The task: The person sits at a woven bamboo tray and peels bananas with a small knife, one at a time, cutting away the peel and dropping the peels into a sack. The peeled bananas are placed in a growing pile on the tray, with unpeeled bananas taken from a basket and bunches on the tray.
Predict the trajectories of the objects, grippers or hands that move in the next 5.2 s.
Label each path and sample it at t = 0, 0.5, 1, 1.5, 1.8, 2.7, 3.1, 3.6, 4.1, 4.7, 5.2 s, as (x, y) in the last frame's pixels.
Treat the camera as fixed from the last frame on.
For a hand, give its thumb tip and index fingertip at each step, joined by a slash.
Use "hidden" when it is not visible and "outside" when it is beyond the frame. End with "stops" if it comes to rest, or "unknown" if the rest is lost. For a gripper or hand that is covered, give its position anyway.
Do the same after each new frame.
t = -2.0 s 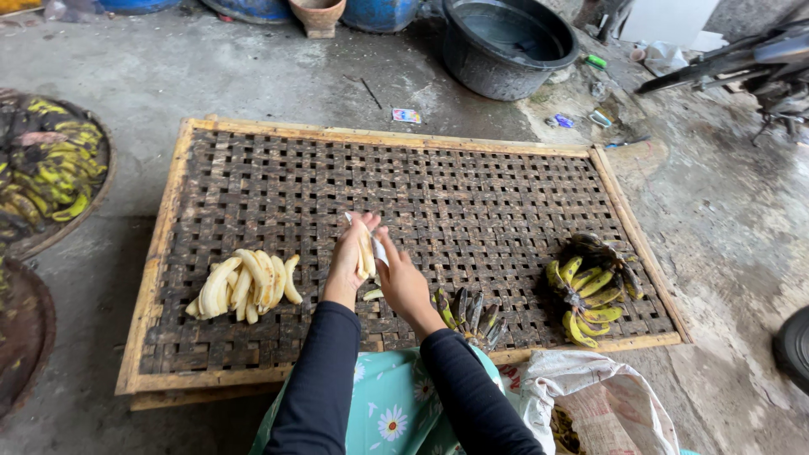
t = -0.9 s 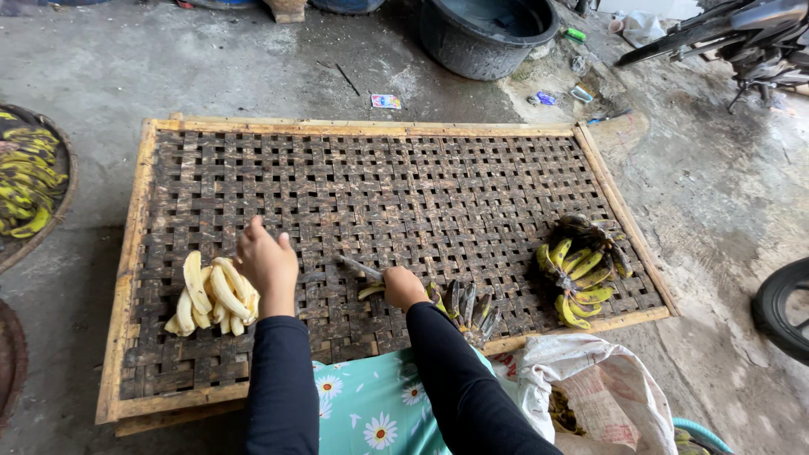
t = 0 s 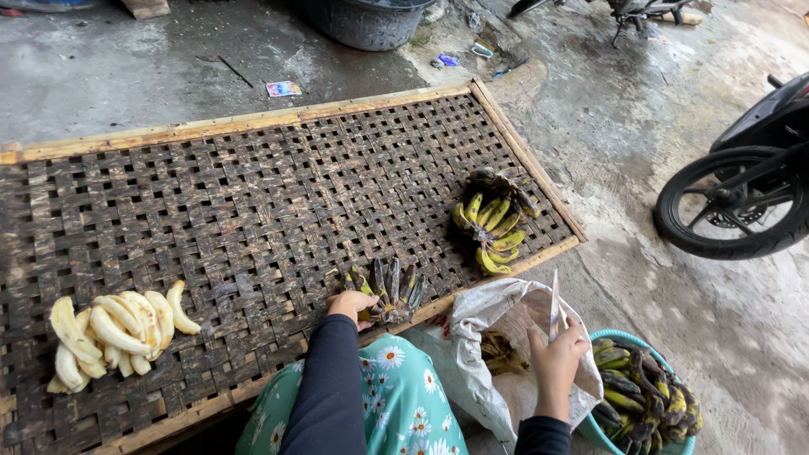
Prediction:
small knife: (555, 312) (449, 233) (304, 246) (231, 228) (226, 229) (296, 208) (301, 224) (313, 234) (486, 358) (253, 263) (252, 257)
single small banana: (358, 293) (320, 279) (251, 266) (188, 282) (188, 277) (246, 261) (236, 267) (149, 256) (177, 267) (176, 271) (161, 268)
strip of banana peel: hidden hidden hidden hidden hidden hidden hidden (281, 227) (499, 294) hidden hidden
left hand: (384, 291)/(359, 298) (352, 261)/(334, 261) (305, 242)/(286, 228) (262, 234)/(245, 214) (249, 242)/(231, 216) (273, 234)/(271, 212) (261, 242)/(271, 219) (214, 221)/(192, 200) (208, 228)/(222, 232) (247, 229)/(241, 221) (243, 235)/(229, 216)
right hand: (528, 327)/(569, 316) (428, 261)/(447, 238) (328, 274)/(335, 227) (252, 259)/(265, 212) (246, 253)/(265, 211) (305, 217)/(296, 226) (312, 215)/(299, 239) (322, 218)/(304, 243) (514, 293)/(506, 307) (287, 288)/(287, 237) (266, 279)/(257, 246)

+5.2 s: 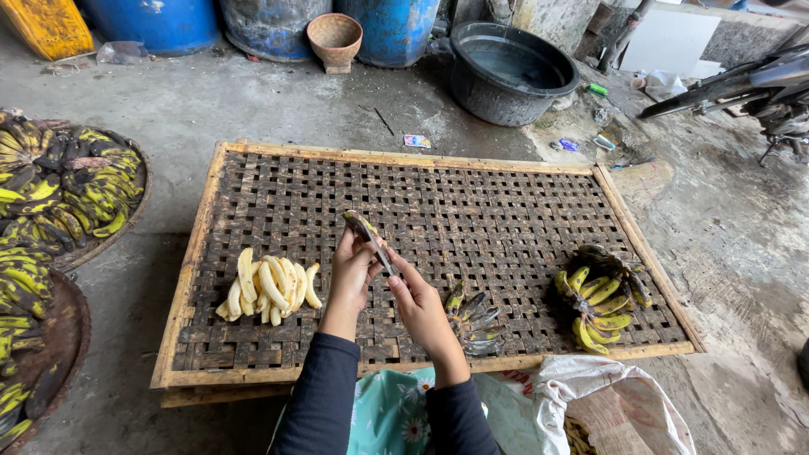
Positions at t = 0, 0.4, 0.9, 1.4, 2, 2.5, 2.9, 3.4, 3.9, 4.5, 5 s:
small knife: (383, 258) (387, 267) (473, 255) (649, 386) (478, 263) (446, 249) (453, 247) (473, 257) (657, 398) (471, 247) (501, 260)
single small banana: (364, 230) (372, 233) (394, 275) (415, 263) (421, 253) (424, 258) (425, 261) (410, 254) (409, 270) (435, 277) (422, 254)
strip of banana peel: hidden hidden (443, 258) (635, 394) hidden hidden hidden hidden hidden hidden hidden
left hand: (377, 240)/(369, 223) (376, 243)/(380, 228) (387, 268)/(412, 262) (411, 284)/(420, 257) (422, 267)/(421, 249) (419, 264)/(427, 255) (422, 263)/(426, 256) (413, 253)/(409, 247) (392, 244)/(403, 235) (444, 278)/(443, 259) (425, 250)/(426, 233)
right hand: (389, 279)/(388, 251) (400, 286)/(388, 264) (479, 271)/(468, 249) (640, 390)/(646, 381) (449, 300)/(461, 277) (429, 274)/(429, 268) (431, 271)/(431, 271) (444, 270)/(442, 273) (619, 403)/(639, 416) (447, 270)/(452, 258) (474, 256)/(471, 257)

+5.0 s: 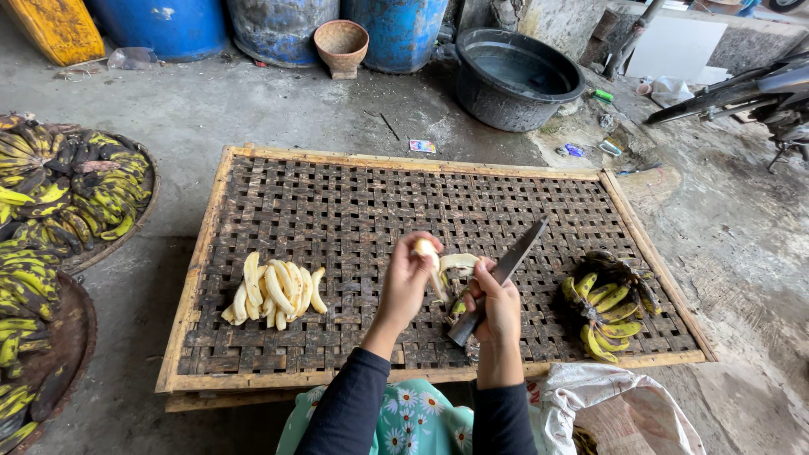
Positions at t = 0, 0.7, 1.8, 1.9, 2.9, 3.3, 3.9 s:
small knife: (508, 265) (573, 451) (440, 254) (452, 245) (393, 270) (356, 284) (355, 282)
single small banana: (429, 259) (395, 248) (379, 254) (378, 266) (348, 264) (346, 261) (342, 253)
left hand: (431, 256)/(432, 239) (383, 242)/(377, 221) (372, 234)/(380, 214) (373, 242)/(391, 231) (327, 238)/(340, 233) (327, 231)/(339, 228) (315, 224)/(329, 222)
right hand: (480, 262)/(477, 262) (583, 378)/(592, 376) (427, 258)/(427, 258) (447, 251)/(446, 252) (408, 297)/(403, 267) (371, 309)/(365, 277) (372, 309)/(365, 276)

